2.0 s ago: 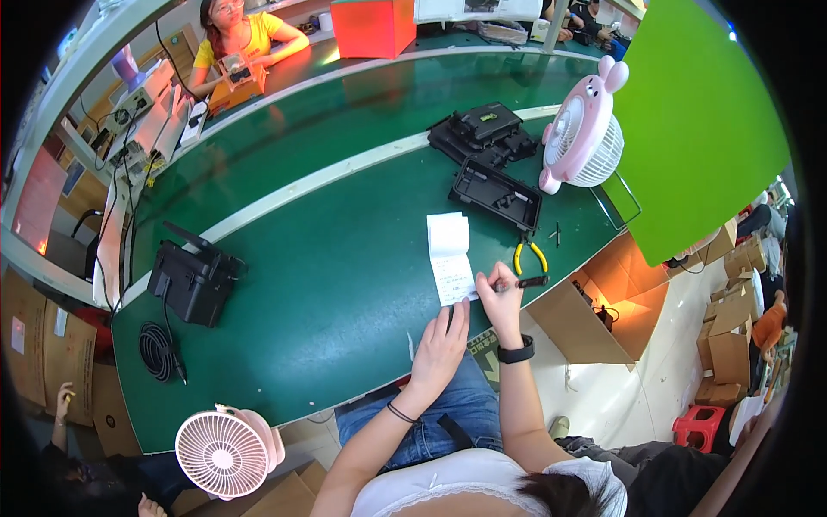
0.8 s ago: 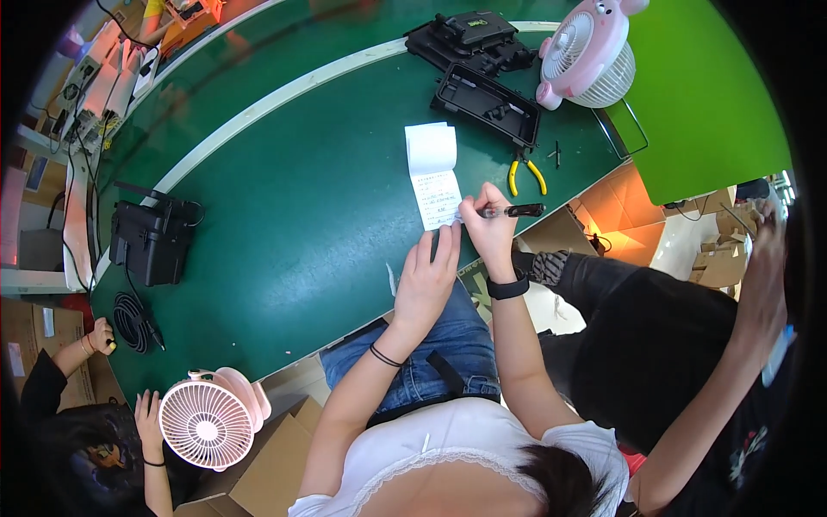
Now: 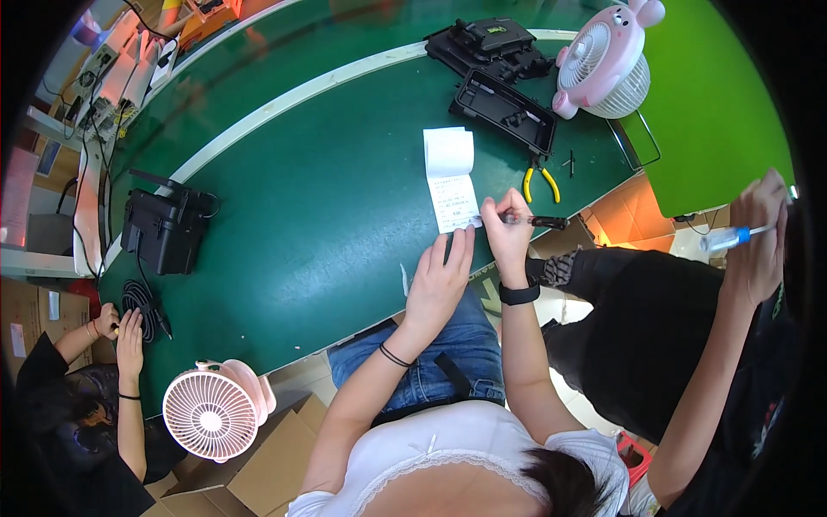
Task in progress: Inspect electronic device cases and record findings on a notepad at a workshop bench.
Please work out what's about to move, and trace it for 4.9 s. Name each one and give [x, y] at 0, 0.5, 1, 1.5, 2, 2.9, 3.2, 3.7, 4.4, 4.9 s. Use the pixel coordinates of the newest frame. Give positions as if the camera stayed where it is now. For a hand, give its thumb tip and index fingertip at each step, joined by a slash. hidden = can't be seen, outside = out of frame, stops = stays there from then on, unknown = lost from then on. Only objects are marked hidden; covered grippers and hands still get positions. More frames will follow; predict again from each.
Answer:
black and clear pen: [530, 220] [519, 216] [526, 222] [528, 227] [537, 224] [537, 226] [538, 226] [515, 192] [505, 187] [523, 198]
small white notepad: [450, 177] [451, 177] [451, 178] [451, 179] [452, 178] [453, 179] [451, 182] [458, 194] [452, 189] [464, 190]
left hand: [455, 267]/[466, 229] [455, 265]/[466, 228] [454, 264]/[466, 227] [454, 265]/[466, 230] [473, 268]/[467, 231] [441, 206]/[433, 197] [436, 196]/[430, 174] [452, 223]/[435, 183] [453, 219]/[439, 179] [476, 269]/[467, 231]
right hand: [485, 199]/[499, 216] [480, 200]/[494, 215] [488, 195]/[501, 214] [488, 197]/[500, 213] [504, 192]/[514, 215] [504, 190]/[514, 210] [508, 190]/[518, 209] [472, 172]/[487, 190] [470, 175]/[482, 188] [494, 170]/[507, 188]

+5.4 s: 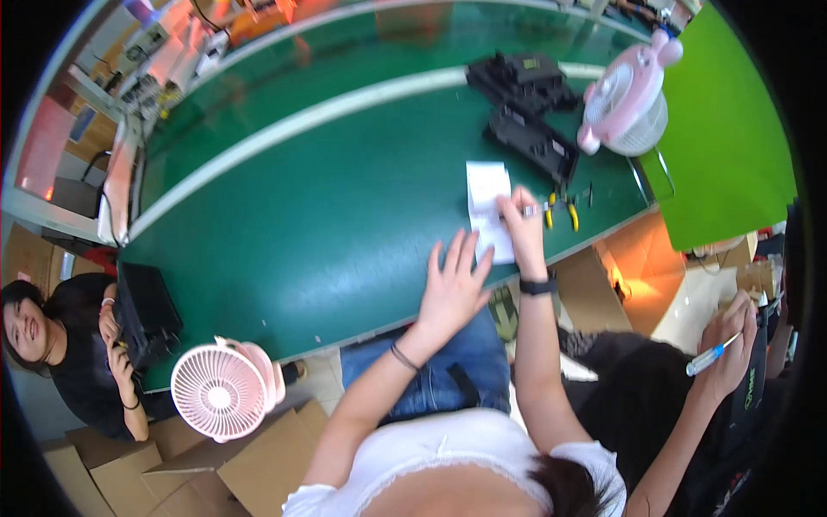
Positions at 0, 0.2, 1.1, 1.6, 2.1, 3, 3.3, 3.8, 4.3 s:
black and clear pen: [534, 209] [534, 219] [528, 224] [534, 223] [530, 222] [538, 222] [539, 220] [547, 231] [535, 227]

